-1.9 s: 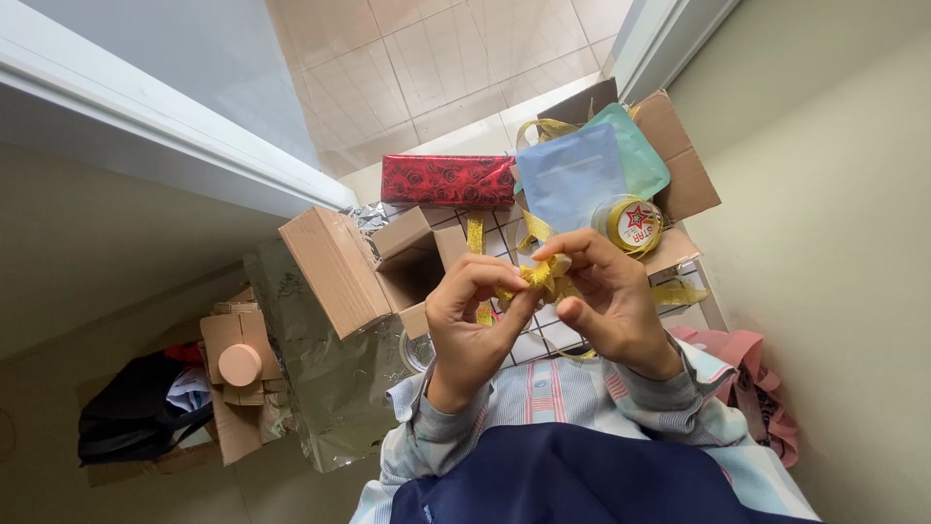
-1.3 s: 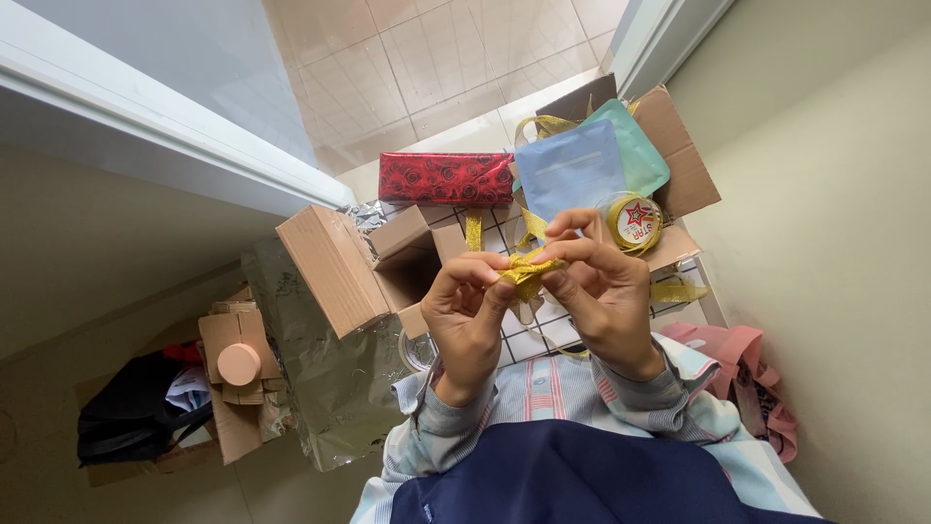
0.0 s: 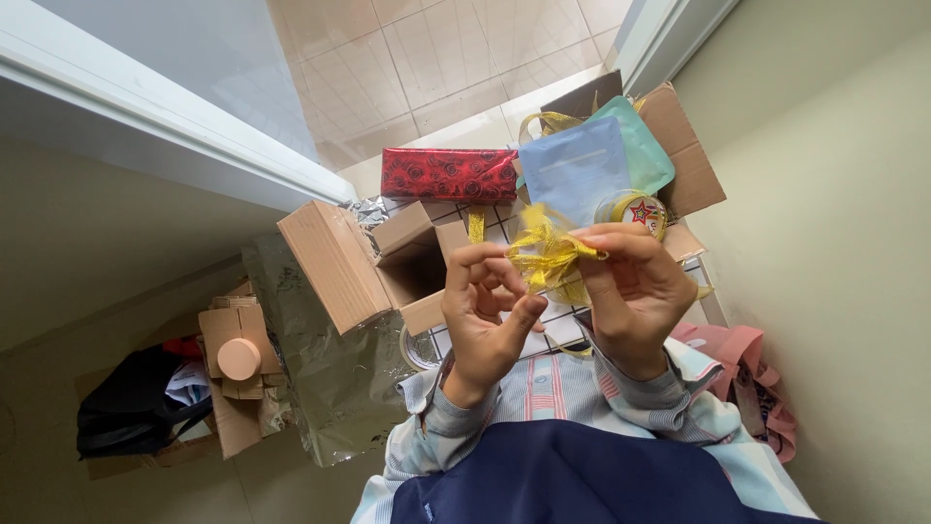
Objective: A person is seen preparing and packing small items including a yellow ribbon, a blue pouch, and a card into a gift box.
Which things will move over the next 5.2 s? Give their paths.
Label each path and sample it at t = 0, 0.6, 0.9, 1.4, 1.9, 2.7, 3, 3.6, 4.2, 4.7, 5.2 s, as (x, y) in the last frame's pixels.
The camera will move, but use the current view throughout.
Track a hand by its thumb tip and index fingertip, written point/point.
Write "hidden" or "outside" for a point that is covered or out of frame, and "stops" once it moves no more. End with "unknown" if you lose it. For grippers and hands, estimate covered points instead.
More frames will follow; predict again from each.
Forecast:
yellow ribbon bow: (550, 255) (519, 264) (524, 259) (524, 267) (537, 265) (517, 275) (511, 275) (530, 272) (569, 271) (530, 281) (512, 274)
left hand: (549, 295)/(508, 247) (506, 280)/(508, 210) (523, 281)/(507, 225) (520, 278)/(502, 239) (539, 278)/(530, 237) (531, 275)/(522, 270) (527, 274)/(511, 276) (513, 269)/(517, 262) (585, 316)/(555, 268) (533, 285)/(526, 278) (518, 293)/(521, 275)
right hand: (577, 253)/(588, 246) (540, 280)/(546, 282) (547, 259)/(553, 256) (544, 266)/(545, 258) (560, 258)/(560, 237) (539, 267)/(517, 241) (506, 311)/(509, 247) (536, 266)/(528, 276) (575, 245)/(574, 266) (552, 259)/(544, 280) (534, 250)/(532, 243)

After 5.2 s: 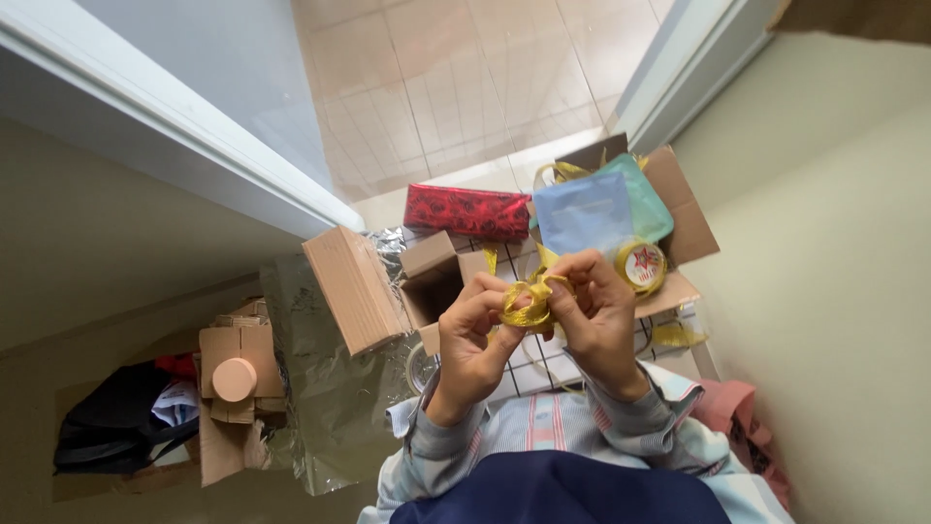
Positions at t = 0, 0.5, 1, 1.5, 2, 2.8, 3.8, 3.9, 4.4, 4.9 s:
yellow ribbon bow: (528, 301) (431, 291) (424, 299) (423, 296) (434, 296) (426, 299) (432, 298) (431, 298) (436, 310) (439, 294)
left hand: (534, 318)/(537, 303) (421, 293)/(399, 272) (415, 325)/(391, 287) (416, 298)/(400, 279) (419, 297)/(410, 294) (404, 312)/(398, 289) (418, 309)/(405, 294) (419, 311)/(409, 297) (408, 314)/(405, 304) (424, 308)/(416, 290)
right hand: (549, 281)/(547, 275) (430, 296)/(429, 280) (427, 288)/(414, 284) (422, 299)/(409, 290) (436, 285)/(417, 289) (433, 308)/(403, 280) (429, 311)/(419, 304) (432, 308)/(418, 306) (441, 292)/(420, 299) (430, 303)/(413, 293)

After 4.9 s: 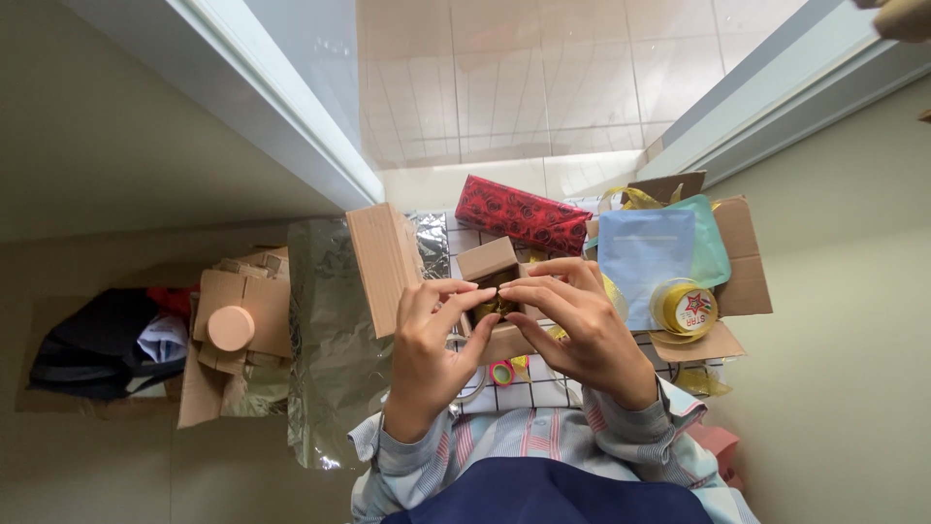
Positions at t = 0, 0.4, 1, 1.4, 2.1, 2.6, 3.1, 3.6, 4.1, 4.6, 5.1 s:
left hand: (499, 313)/(496, 292) (590, 379)/(598, 324) (705, 416)/(732, 355) (692, 417)/(717, 349) (684, 365)/(699, 311) (691, 327)/(699, 282) (687, 317)/(698, 275) (689, 317)/(698, 275) (686, 321)/(693, 277) stops
right hand: (511, 311)/(500, 297) (592, 389)/(603, 340) (699, 413)/(729, 362) (686, 414)/(717, 355) (685, 367)/(707, 321) (694, 326)/(708, 292) (690, 314)/(700, 286) stops

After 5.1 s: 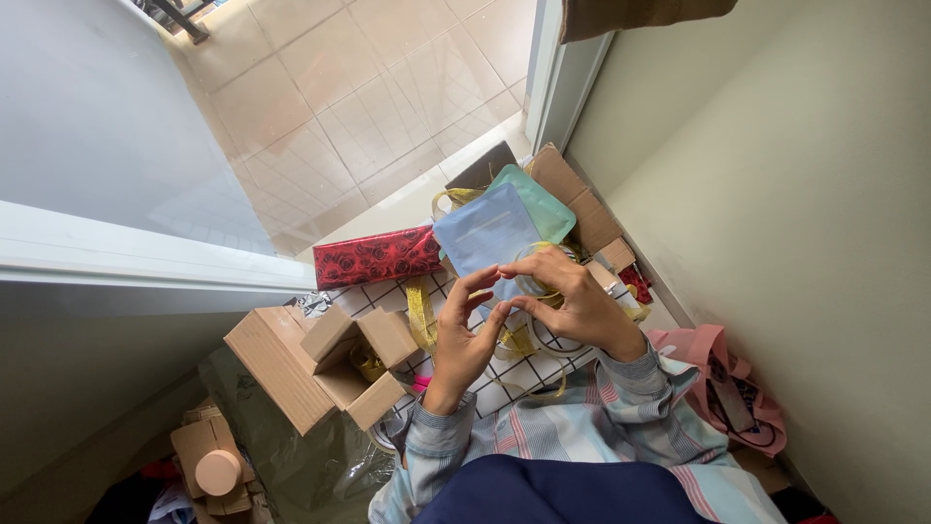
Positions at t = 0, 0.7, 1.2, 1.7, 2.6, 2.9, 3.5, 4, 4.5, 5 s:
blue Minipink pouch: (489, 237) (489, 237) (489, 237) (489, 237) (490, 248) (490, 244) (488, 218) (507, 278) (490, 291) (482, 301)
left hand: (514, 301)/(498, 263) (514, 303)/(497, 266) (513, 304)/(497, 266) (513, 304)/(496, 267) (504, 282)/(474, 247) (490, 261)/(463, 230) (482, 254)/(456, 226) (484, 305)/(474, 275) (458, 337)/(434, 296) (443, 345)/(426, 313)
right hand: (511, 299)/(499, 274) (510, 301)/(498, 277) (510, 301)/(498, 277) (510, 302)/(498, 277) (508, 265)/(510, 220) (512, 230)/(518, 186) (534, 202)/(533, 200) (546, 252)/(549, 221) (480, 326)/(502, 323) (473, 330)/(497, 345)

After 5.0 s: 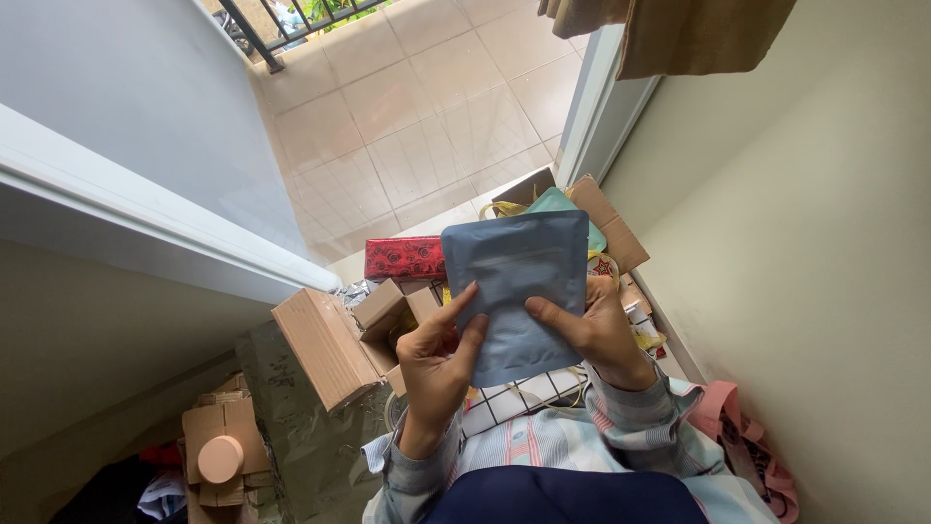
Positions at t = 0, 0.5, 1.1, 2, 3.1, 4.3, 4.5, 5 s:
blue Minipink pouch: (516, 297) (509, 302) (484, 279) (465, 313) (489, 340) (494, 354) stops
left hand: (483, 321)/(473, 288) (478, 328)/(471, 300) (527, 359)/(481, 282) (472, 333)/(466, 313) (484, 321)/(477, 356) (486, 316)/(479, 354) (484, 316)/(480, 347) (501, 328)/(486, 325)
right hand: (518, 303)/(539, 320) (523, 305)/(524, 296) (522, 349)/(486, 286) (506, 318)/(516, 319) (509, 325)/(528, 338) (509, 300)/(517, 321) (502, 307)/(513, 321) (496, 321)/(512, 331)

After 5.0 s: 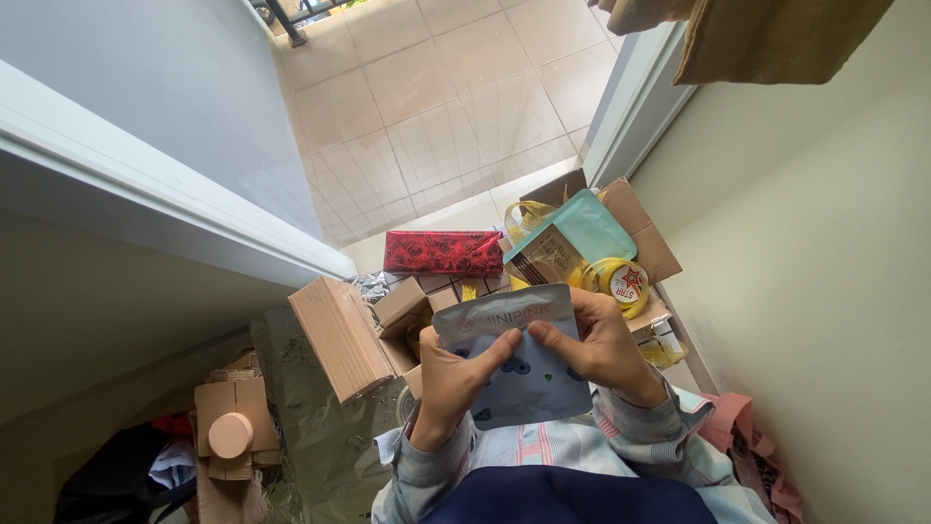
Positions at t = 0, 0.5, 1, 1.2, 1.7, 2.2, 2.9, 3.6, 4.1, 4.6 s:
blue Minipink pouch: (518, 358) (517, 346) (504, 318) (511, 307) (494, 301) (489, 291) (488, 289) (497, 309) (500, 319) (504, 326)
left hand: (528, 334)/(512, 329) (522, 335)/(498, 360) (497, 326)/(427, 272) (509, 338)/(493, 301) (503, 330)/(492, 292) (505, 335)/(479, 284) (495, 335)/(470, 275) (502, 334)/(489, 297) (502, 332)/(500, 314) (502, 331)/(502, 318)
right hand: (524, 327)/(540, 338) (531, 309)/(543, 320) (539, 314)/(531, 292) (544, 305)/(533, 291) (531, 328)/(520, 301) (528, 335)/(521, 293) (541, 322)/(522, 298) (538, 322)/(524, 312) (534, 329)/(524, 315) (534, 333)/(527, 327)

